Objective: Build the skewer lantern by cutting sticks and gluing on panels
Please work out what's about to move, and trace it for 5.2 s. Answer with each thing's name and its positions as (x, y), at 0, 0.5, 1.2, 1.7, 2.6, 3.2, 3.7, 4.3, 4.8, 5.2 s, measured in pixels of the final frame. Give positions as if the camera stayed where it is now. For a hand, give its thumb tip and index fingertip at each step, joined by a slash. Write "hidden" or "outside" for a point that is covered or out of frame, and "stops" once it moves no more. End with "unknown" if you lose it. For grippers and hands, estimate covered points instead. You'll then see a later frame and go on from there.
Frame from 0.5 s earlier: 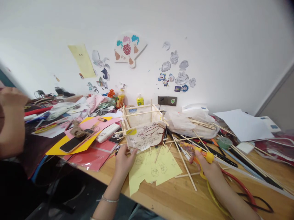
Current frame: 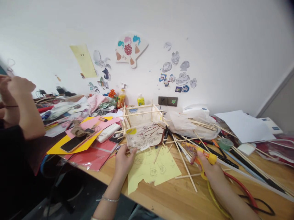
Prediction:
short wooden skewer piece: hidden hidden hidden (173, 149) (187, 159) (189, 160) (178, 147) (173, 144) stops
left hand: (135, 148)/(133, 146) (132, 146)/(129, 142) (170, 158)/(172, 157) (171, 156)/(173, 157) (191, 163)/(187, 162) (190, 164)/(182, 173) (178, 149)/(176, 157) (172, 145)/(170, 153) stops
right hand: (197, 150)/(194, 163) (198, 149)/(193, 161) (200, 148)/(195, 158) (200, 148)/(194, 158) (207, 149)/(195, 151) (207, 148)/(193, 152) (204, 152)/(196, 156) (196, 154)/(196, 163) (196, 152)/(195, 160) (198, 153)/(195, 160)

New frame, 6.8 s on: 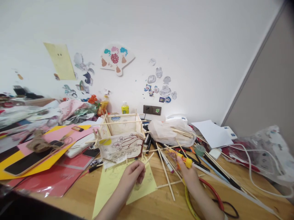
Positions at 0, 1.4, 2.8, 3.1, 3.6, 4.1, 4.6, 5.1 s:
yellow hot glue gun: (182, 159) (185, 162) (168, 178) stops
short wooden skewer piece: (148, 159) (137, 156) (140, 155) (139, 155) hidden hidden hidden hidden
left hand: (147, 164)/(143, 173) (130, 161)/(132, 162) (131, 160)/(132, 161) (131, 159)/(131, 161) (132, 160)/(133, 161) (131, 163)/(134, 163) stops
right hand: (178, 158)/(178, 168) (176, 158)/(175, 168) (144, 154)/(146, 153) (142, 153)/(145, 150) (142, 151)/(145, 145) stops

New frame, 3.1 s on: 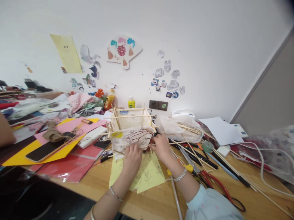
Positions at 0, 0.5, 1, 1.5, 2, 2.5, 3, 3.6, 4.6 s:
left hand: (139, 151)/(139, 152) (140, 151)/(141, 153) (140, 154)/(142, 154) (140, 156)/(142, 154) (141, 156)/(142, 154) (141, 155)/(142, 154) (141, 155)/(143, 154) (121, 152)/(115, 149) (121, 150)/(117, 153)

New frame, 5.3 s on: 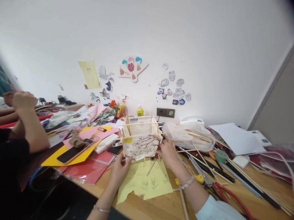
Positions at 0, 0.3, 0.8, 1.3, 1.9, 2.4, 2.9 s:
skewer lantern with drawn paper panels: (141, 137) (140, 139) (141, 138) (134, 133) (149, 136) (154, 135) (155, 135)
left hand: (132, 157)/(129, 157) (119, 147)/(118, 142) (129, 132)/(126, 129) (118, 117)/(116, 118) (135, 121)/(136, 117) (130, 145)/(129, 145) (141, 156)/(141, 156)
right hand: (157, 151)/(159, 148) (160, 143)/(162, 141) (161, 139)/(157, 134) (169, 133)/(165, 128) (169, 129)/(166, 128) (178, 129)/(174, 131) (181, 128)/(177, 129)

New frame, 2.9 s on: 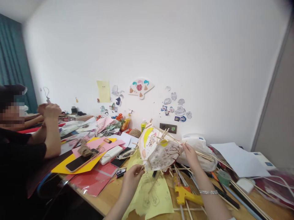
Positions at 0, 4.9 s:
right hand: (183, 143)/(179, 145) (188, 144)/(191, 148)

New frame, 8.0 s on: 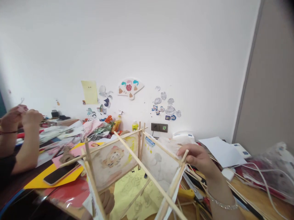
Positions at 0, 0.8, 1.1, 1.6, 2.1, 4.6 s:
skewer lantern with drawn paper panels: (136, 174) (139, 164) (139, 162) (137, 151) (138, 152) (132, 152)
right hand: (189, 160)/(177, 156) (165, 143)/(162, 142) (156, 149)/(155, 148) (160, 147)/(157, 146) (157, 149)/(156, 142) (205, 180)/(204, 185)

